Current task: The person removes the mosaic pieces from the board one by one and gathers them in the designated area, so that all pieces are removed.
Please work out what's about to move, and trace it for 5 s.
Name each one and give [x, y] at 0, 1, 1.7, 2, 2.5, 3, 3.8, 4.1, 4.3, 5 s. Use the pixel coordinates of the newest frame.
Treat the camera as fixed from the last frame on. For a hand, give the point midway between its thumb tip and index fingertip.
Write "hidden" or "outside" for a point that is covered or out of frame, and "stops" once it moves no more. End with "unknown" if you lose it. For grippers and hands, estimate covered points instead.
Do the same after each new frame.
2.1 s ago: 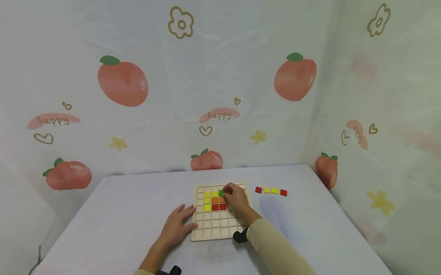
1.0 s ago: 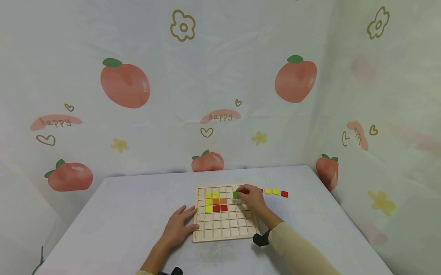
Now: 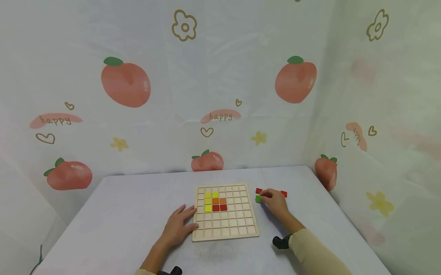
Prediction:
right hand: [259, 197] [253, 192] [238, 192] [232, 192] [223, 200] stops

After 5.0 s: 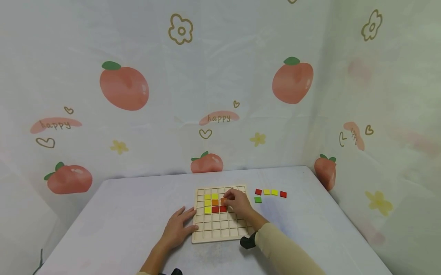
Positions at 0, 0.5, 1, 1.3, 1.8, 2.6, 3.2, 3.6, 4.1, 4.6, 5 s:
light orange mosaic tile: [223, 202] [232, 200] [247, 197] [256, 198] [266, 201] stops
right hand: [221, 201] [230, 199] [246, 197] [256, 198] [265, 201] [266, 199] [256, 198] [245, 198] [231, 201] [223, 207] [222, 210]

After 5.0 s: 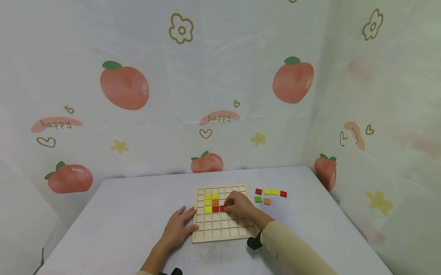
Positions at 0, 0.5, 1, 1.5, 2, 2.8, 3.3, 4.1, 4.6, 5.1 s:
red mosaic tile: [223, 208] [223, 208] [222, 208] [225, 207] [239, 200] [262, 197] [273, 201] [275, 203] hidden hidden
right hand: [222, 209] [222, 208] [220, 208] [222, 207] [237, 201] [260, 198] [272, 201] [274, 200] [265, 194] [251, 192]

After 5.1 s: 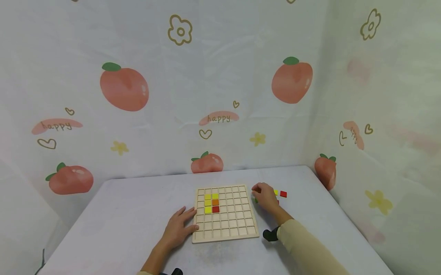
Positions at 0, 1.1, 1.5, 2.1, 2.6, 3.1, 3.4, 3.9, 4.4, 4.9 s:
yellow mosaic tile: [215, 196] [215, 196] [215, 196] [215, 197] [215, 196] [214, 195] [214, 196] [216, 196] [223, 194] [235, 196]
right hand: [251, 192] [221, 197] [214, 199] [211, 200] [212, 199] [214, 196] [214, 196] [214, 195] [221, 194] [233, 196]

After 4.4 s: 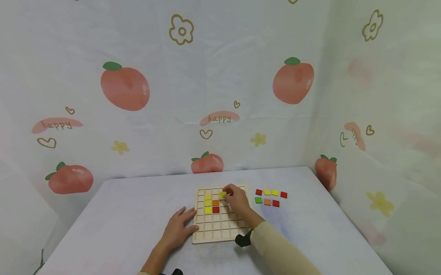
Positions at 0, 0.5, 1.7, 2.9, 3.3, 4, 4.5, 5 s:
yellow mosaic tile: [223, 195] [235, 196] [277, 207] [284, 204] stops
right hand: [221, 194] [234, 196] [276, 207] [285, 201] [278, 193] [255, 188] [241, 190] [227, 193]

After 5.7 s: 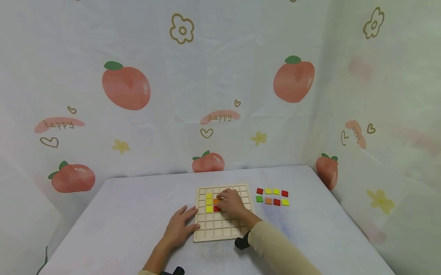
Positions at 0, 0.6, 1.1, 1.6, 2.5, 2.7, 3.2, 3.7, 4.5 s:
orange mosaic tile: [216, 202] [216, 202] [216, 201] [217, 201] [222, 200] [227, 200] [237, 198] [250, 195] [262, 206]
right hand: [214, 202] [214, 204] [214, 202] [214, 201] [220, 200] [224, 200] [235, 198] [248, 196] [260, 206]

